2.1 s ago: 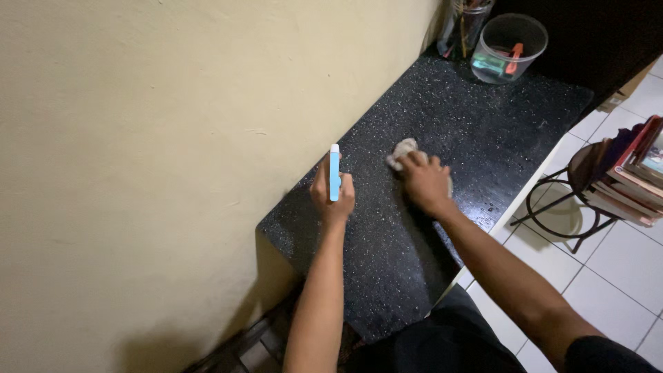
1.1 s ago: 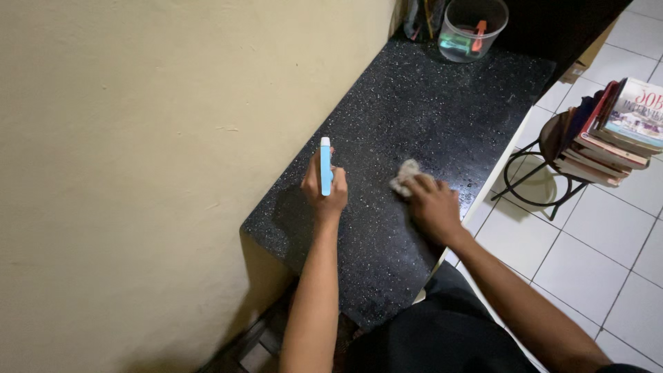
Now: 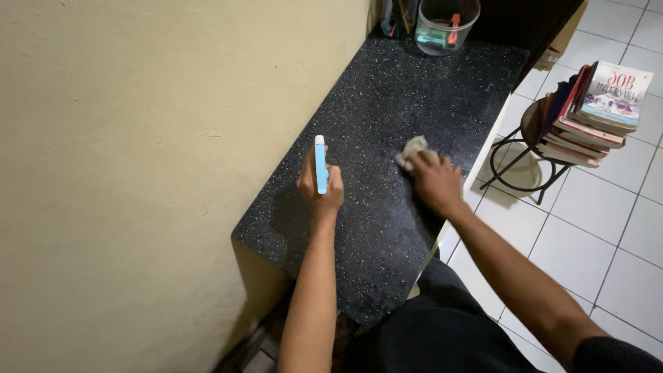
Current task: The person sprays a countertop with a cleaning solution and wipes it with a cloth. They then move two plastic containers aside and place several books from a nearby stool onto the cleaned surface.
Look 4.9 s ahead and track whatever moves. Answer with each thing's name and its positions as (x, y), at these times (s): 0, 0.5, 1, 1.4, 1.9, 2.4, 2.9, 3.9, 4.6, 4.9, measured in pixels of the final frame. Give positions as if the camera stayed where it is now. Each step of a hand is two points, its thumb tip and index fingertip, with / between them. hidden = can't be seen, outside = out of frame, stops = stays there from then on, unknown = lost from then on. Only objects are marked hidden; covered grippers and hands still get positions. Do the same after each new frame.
spray bottle with blue nozzle: (321, 168) (328, 168) (325, 166) (327, 164) (326, 165) (319, 166) (299, 173) (257, 180) stops
white cleaning cloth: (413, 152) (435, 147) (436, 171) (427, 156) (423, 147) (421, 164) (369, 183) (352, 164) (338, 157) (305, 150)
left hand: (327, 169)/(322, 145) (334, 168)/(329, 144) (331, 166)/(326, 142) (335, 164)/(331, 142) (331, 167)/(328, 144) (326, 165)/(320, 142) (306, 168)/(299, 148) (261, 174)/(251, 154) stops
right hand: (414, 172)/(408, 159) (430, 165)/(428, 149) (435, 197)/(435, 181) (423, 181)/(423, 163) (420, 166)/(418, 151) (421, 188)/(419, 170) (376, 206)/(366, 189) (368, 187)/(350, 170) (352, 176)/(334, 162) (318, 168)/(301, 156)

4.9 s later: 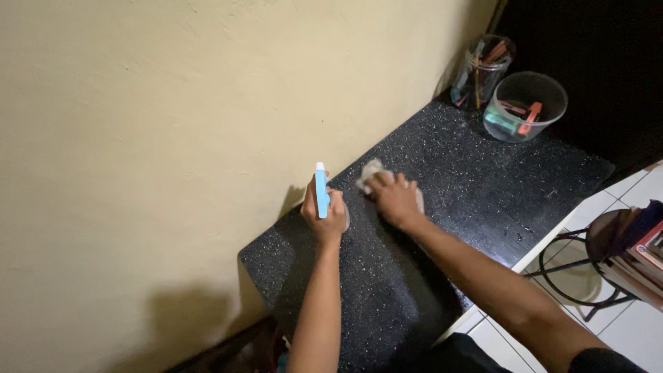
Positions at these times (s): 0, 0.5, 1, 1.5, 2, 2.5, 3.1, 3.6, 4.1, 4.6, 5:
spray bottle with blue nozzle: (322, 194) (321, 198) (320, 198) (320, 195) (320, 191) (325, 195) (326, 189) (329, 193) (337, 191) (338, 189) (343, 191)
white cleaning cloth: (372, 175) (387, 165) (372, 186) (355, 170) (380, 151) (388, 172) (392, 190) (378, 187) (401, 164) (420, 177) (402, 197)
left hand: (327, 193)/(322, 173) (326, 195)/(320, 176) (324, 195)/(319, 177) (325, 193)/(319, 173) (324, 188)/(319, 170) (329, 193)/(322, 172) (331, 188)/(328, 169) (335, 191)/(333, 172) (342, 187)/(340, 168) (343, 187)/(341, 167) (349, 190)/(347, 168)
right hand: (380, 195)/(366, 180) (392, 182)/(381, 170) (379, 209)/(370, 190) (364, 188)/(348, 174) (389, 169)/(375, 153) (395, 193)/(386, 178) (395, 214)/(389, 196) (386, 208)/(374, 194) (402, 182)/(396, 168) (426, 198)/(418, 179) (405, 219)/(397, 203)

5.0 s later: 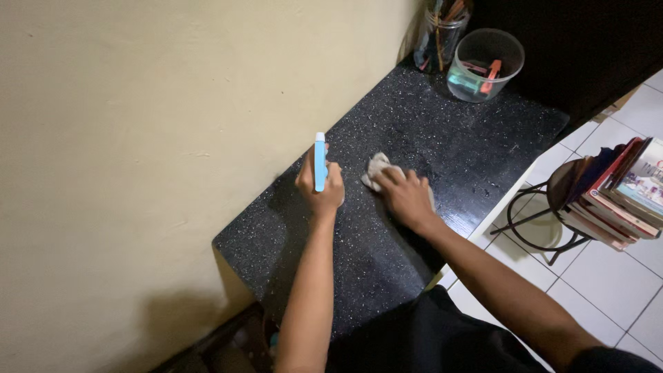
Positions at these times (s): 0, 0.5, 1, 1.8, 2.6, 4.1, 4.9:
spray bottle with blue nozzle: (320, 166) (327, 167) (326, 167) (336, 165) (351, 161) (354, 163) (357, 161)
white cleaning cloth: (377, 170) (391, 157) (416, 162) (421, 162) (424, 178) (437, 190) (434, 192)
left hand: (326, 164)/(322, 143) (331, 163)/(327, 141) (332, 165)/(330, 144) (342, 165)/(342, 143) (357, 159)/(358, 136) (360, 162)/(362, 141) (363, 161)/(364, 139)
right hand: (381, 191)/(372, 176) (391, 178)/(386, 161) (416, 183)/(413, 167) (419, 182)/(416, 166) (419, 203)/(420, 182) (438, 216)/(432, 195) (436, 225)/(430, 200)

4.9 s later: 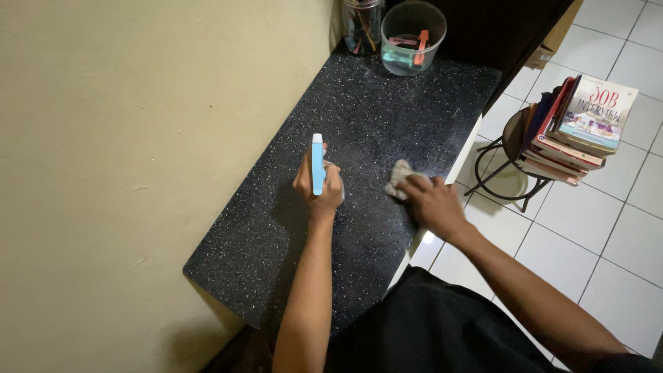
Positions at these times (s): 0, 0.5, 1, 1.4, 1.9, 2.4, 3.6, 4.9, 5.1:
white cleaning cloth: (401, 178) (375, 174) (395, 152) (406, 181) (383, 175) (406, 151) (443, 154) (406, 165) (402, 141)
right hand: (409, 211)/(399, 187) (384, 203)/(373, 184) (398, 176)/(392, 159) (413, 218)/(404, 189) (391, 204)/(380, 183) (405, 176)/(401, 158) (441, 176)/(441, 158) (407, 192)/(404, 171) (402, 162)/(398, 147)

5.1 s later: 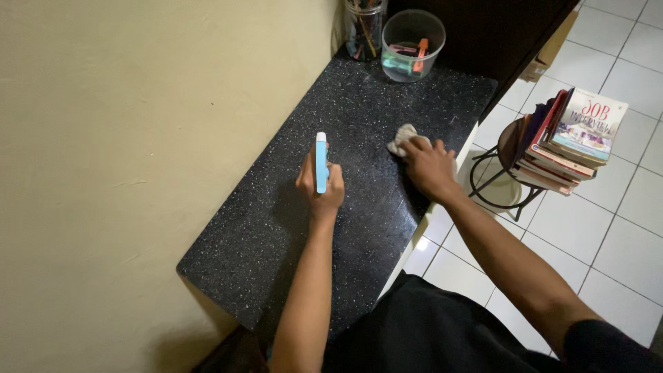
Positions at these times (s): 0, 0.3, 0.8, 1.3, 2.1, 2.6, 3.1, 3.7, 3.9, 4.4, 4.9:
spray bottle with blue nozzle: (321, 166) (320, 168) (322, 164) (321, 166) (326, 160) (326, 161) (330, 161) (335, 157) (333, 160) (335, 158) (341, 153)
white cleaning cloth: (404, 140) (370, 164) (393, 142) (415, 154) (412, 149) (402, 167) (384, 161) (405, 142) (396, 168) (406, 148) (425, 142)
left hand: (326, 165)/(322, 142) (327, 166)/(322, 143) (327, 162)/(322, 139) (327, 165)/(321, 141) (330, 160)/(327, 137) (333, 159)/(328, 137) (335, 160)/(331, 137) (339, 157)/(335, 133) (340, 159)/(334, 135) (341, 157)/(336, 133) (346, 154)/(341, 129)
right hand: (404, 162)/(400, 147) (378, 187)/(366, 170) (393, 164)/(389, 150) (417, 181)/(413, 160) (412, 171)/(408, 155) (406, 196)/(401, 175) (391, 188)/(378, 170) (405, 163)/(400, 148) (399, 194)/(393, 176) (406, 170)/(401, 154) (426, 166)/(422, 149)

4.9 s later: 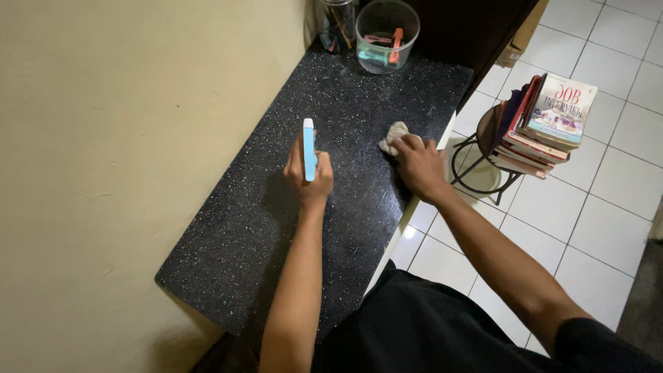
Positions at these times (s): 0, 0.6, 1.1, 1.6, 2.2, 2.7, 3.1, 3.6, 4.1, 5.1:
spray bottle with blue nozzle: (310, 153) (313, 147) (313, 145) (318, 141) (319, 140) (317, 136) (308, 142) (267, 153) stops
white cleaning cloth: (395, 138) (415, 141) (378, 160) (407, 119) (421, 124) (394, 152) (406, 110) (383, 139) (365, 123) (378, 117)
left hand: (315, 154)/(308, 129) (319, 147)/(313, 123) (320, 146)/(313, 121) (324, 142)/(317, 118) (322, 141)/(313, 117) (321, 135)/(312, 113) (313, 139)/(307, 118) (273, 146)/(266, 127) stops
right hand: (397, 162)/(392, 144) (411, 169)/(412, 146) (384, 184)/(375, 167) (403, 143)/(401, 124) (418, 145)/(417, 127) (395, 176)/(392, 156) (402, 133)/(400, 116) (390, 172)/(382, 147) (374, 147)/(363, 131) (386, 140)/(376, 121)

